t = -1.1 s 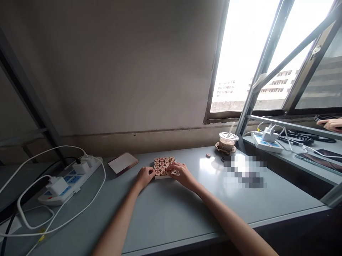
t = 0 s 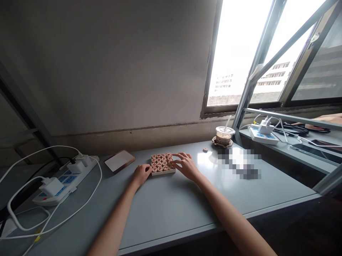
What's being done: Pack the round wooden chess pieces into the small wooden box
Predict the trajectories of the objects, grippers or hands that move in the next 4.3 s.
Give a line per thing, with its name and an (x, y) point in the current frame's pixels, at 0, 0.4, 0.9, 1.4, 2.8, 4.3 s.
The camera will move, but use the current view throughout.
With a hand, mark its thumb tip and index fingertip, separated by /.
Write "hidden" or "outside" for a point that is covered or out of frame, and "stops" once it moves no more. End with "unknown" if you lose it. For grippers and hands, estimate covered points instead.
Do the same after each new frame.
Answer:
cardboard box lid: (119, 161) (119, 161) (119, 161) (119, 161) (119, 161) (177, 164)
round wooden chess piece: (205, 150) (202, 152) (197, 155) (187, 157) (169, 158) hidden
left hand: (152, 167)/(150, 174) (152, 166)/(150, 173) (152, 166)/(148, 172) (152, 166)/(149, 172) (152, 165)/(150, 173) (162, 174)/(168, 169)
right hand: (172, 164)/(170, 164) (195, 152)/(193, 146) (199, 155)/(193, 153) (184, 159)/(183, 157) (166, 161)/(169, 167) (180, 156)/(172, 151)

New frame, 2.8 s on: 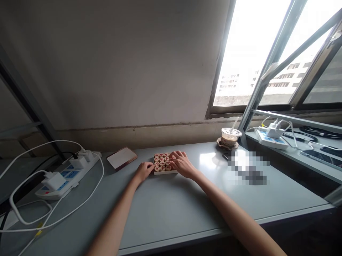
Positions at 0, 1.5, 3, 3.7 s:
cardboard box lid: (122, 158) (181, 165) (163, 161) (133, 161)
left hand: (155, 164)/(152, 172) (166, 175)/(171, 169) (159, 162)/(155, 154) (148, 157)/(148, 155)
right hand: (169, 161)/(171, 167) (186, 157)/(176, 151) (171, 160)/(169, 153) (177, 155)/(177, 150)

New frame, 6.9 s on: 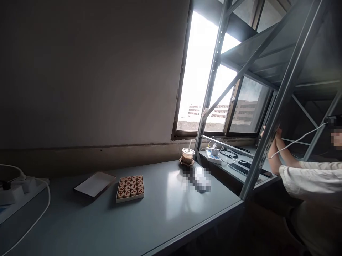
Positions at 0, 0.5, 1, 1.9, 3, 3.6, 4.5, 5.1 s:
round wooden chess piece: hidden hidden hidden hidden (140, 176) (147, 175) (160, 172) (160, 172)

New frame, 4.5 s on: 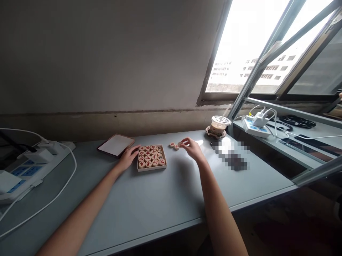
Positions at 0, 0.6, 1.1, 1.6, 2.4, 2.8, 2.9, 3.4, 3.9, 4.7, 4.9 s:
round wooden chess piece: (177, 147) hidden hidden (189, 149) stops
round wooden chess piece: hidden hidden (166, 156) (187, 151) (196, 152) (200, 153) stops
right hand: (179, 145)/(180, 145) (165, 154)/(163, 152) (168, 155)/(170, 154) (186, 149)/(190, 151) (185, 144)/(183, 141) (159, 152)/(154, 148) (158, 152)/(155, 149) (177, 146)/(175, 141) (159, 156)/(158, 155) (162, 164)/(155, 161) (160, 163)/(153, 160)

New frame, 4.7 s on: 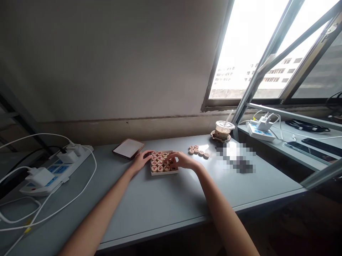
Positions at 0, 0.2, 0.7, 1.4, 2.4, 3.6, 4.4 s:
round wooden chess piece: (167, 161) (168, 159) (192, 156) (191, 153) stops
right hand: (171, 165)/(164, 162) (169, 164)/(163, 162) (192, 155)/(191, 156) (170, 168)/(164, 166) (182, 155)/(179, 146) (182, 148)/(179, 139) (187, 148)/(185, 148)

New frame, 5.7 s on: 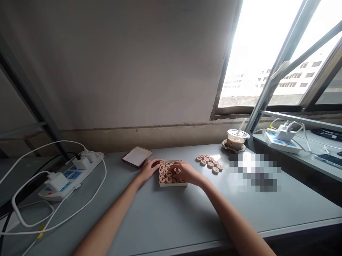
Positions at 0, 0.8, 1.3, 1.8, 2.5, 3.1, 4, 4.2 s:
round wooden chess piece: hidden hidden (169, 175) (211, 171) stops
right hand: (173, 176)/(168, 172) (198, 166)/(194, 162) (171, 182)/(167, 177) (210, 171)/(208, 169) (164, 163)/(159, 161) (187, 157)/(185, 148) (199, 163)/(195, 159) (175, 171)/(169, 165)

